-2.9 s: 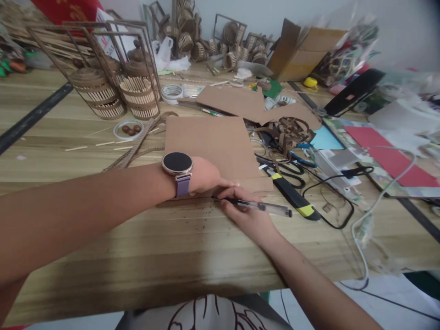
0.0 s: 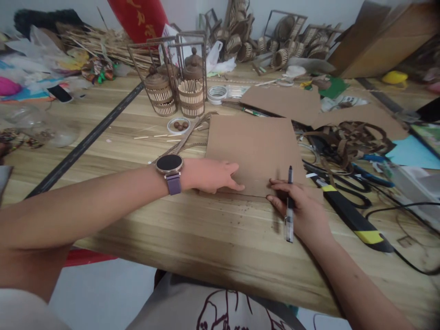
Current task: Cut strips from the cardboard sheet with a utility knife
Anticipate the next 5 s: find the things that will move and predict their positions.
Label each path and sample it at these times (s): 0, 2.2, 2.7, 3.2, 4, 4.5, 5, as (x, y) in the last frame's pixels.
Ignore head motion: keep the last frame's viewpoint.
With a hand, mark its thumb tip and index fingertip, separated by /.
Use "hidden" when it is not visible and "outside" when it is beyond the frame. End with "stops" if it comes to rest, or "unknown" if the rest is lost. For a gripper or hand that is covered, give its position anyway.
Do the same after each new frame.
black and clear pen: (290, 205) (236, 202) (234, 199) (265, 203) (249, 208) (232, 202) (259, 200)
left hand: (216, 184)/(243, 189) (251, 189)/(222, 189) (251, 189)/(221, 187) unknown
right hand: (270, 197)/(269, 190) (209, 194)/(204, 193) (205, 192)/(201, 193) (231, 195)/(228, 197) (217, 199)/(216, 197) (206, 195)/(205, 195) (226, 195)/(227, 197)

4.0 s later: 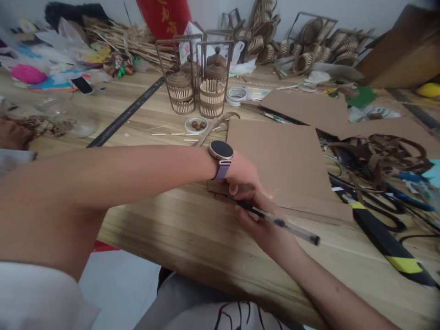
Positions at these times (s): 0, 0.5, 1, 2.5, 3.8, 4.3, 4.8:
black and clear pen: (274, 219) (253, 210) (285, 212) (312, 219) (335, 198) (348, 205) (358, 232)
cardboard sheet with side tabs: (278, 163) (278, 163) (278, 163) (278, 163) (265, 150) (269, 150) (270, 150)
left hand: (239, 191)/(259, 194) (275, 201)/(241, 196) (239, 193)/(254, 196) (229, 188)/(265, 198) (235, 207)/(241, 207) (259, 211)/(271, 207) unknown
right hand: (237, 206)/(235, 203) (225, 200)/(224, 200) (247, 202)/(247, 204) (270, 204)/(270, 212) (314, 187)/(310, 181) (334, 185)/(324, 176) (334, 207)/(321, 197)

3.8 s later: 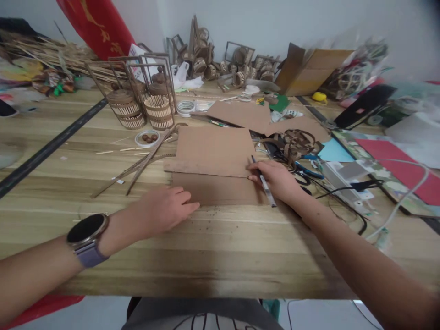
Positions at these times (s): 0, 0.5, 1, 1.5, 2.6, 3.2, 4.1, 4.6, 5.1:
black and clear pen: (264, 182) (271, 186) (278, 205) (281, 209) (269, 215) (270, 216) (271, 216) (271, 217) (304, 223)
cardboard sheet with side tabs: (214, 152) (215, 152) (215, 152) (215, 160) (208, 163) stops
left hand: (185, 209)/(193, 208) (210, 208)/(221, 201) unknown
right hand: (249, 176)/(248, 172) (259, 172)/(254, 167) (261, 190)/(254, 183) (265, 196)/(260, 186) (255, 200)/(248, 197) (256, 201)/(250, 197) (256, 202)/(251, 198) (257, 202)/(250, 199) (265, 202)/(257, 192)

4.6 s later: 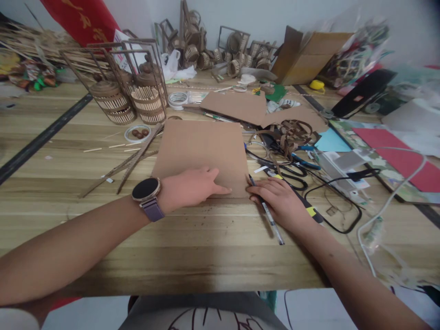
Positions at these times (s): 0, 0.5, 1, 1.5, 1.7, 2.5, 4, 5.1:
black and clear pen: (267, 210) (300, 216) (273, 214) (267, 215) (265, 214) (321, 214) (237, 143) (251, 158)
cardboard sheet with side tabs: (202, 157) (202, 156) (202, 156) (202, 156) (202, 156) (202, 156) (203, 149) (203, 143)
black and yellow utility knife: (309, 209) (309, 209) (309, 209) (309, 209) (309, 209) (309, 209) (309, 209) (306, 219)
left hand: (205, 186)/(232, 193) (207, 188)/(233, 192) (212, 188)/(231, 193) (213, 189)/(231, 193) (213, 187)/(232, 193) (206, 187)/(232, 194) (205, 170)/(217, 165) (173, 245)/(196, 243)
right hand: (252, 196)/(246, 193) (260, 196)/(252, 185) (235, 202)/(231, 203) (231, 203)/(227, 203) (230, 203)/(227, 203) (271, 199)/(269, 206) (256, 148)/(256, 140) (295, 195)/(291, 197)

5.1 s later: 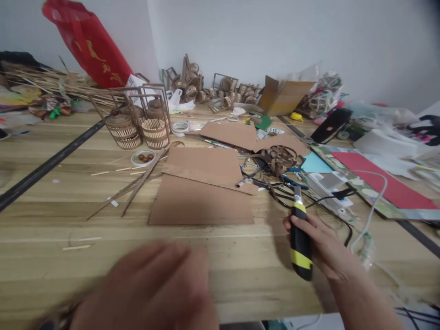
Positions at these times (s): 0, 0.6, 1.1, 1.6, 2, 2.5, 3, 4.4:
black and yellow utility knife: (300, 237) (263, 225) (240, 219) (242, 219) (237, 227) (241, 236) (215, 213) (208, 215)
left hand: (184, 263)/(205, 260) (179, 199)/(182, 200) (179, 199)/(183, 199) (181, 200)/(183, 195) (184, 205)/(185, 197) (189, 207)/(190, 197) (209, 205)/(212, 186) (208, 208)/(215, 190)
right hand: (288, 214)/(286, 216) (265, 195)/(247, 198) (239, 192)/(228, 197) (238, 199)/(229, 200) (230, 207)/(223, 202) (231, 223)/(226, 216) (222, 216)/(221, 215) (231, 217)/(220, 222)

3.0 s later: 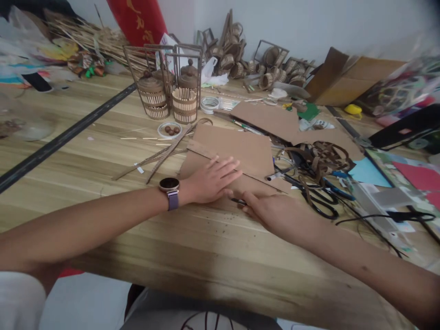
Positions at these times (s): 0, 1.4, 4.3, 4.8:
black and yellow utility knife: (242, 203) (233, 204) hidden hidden

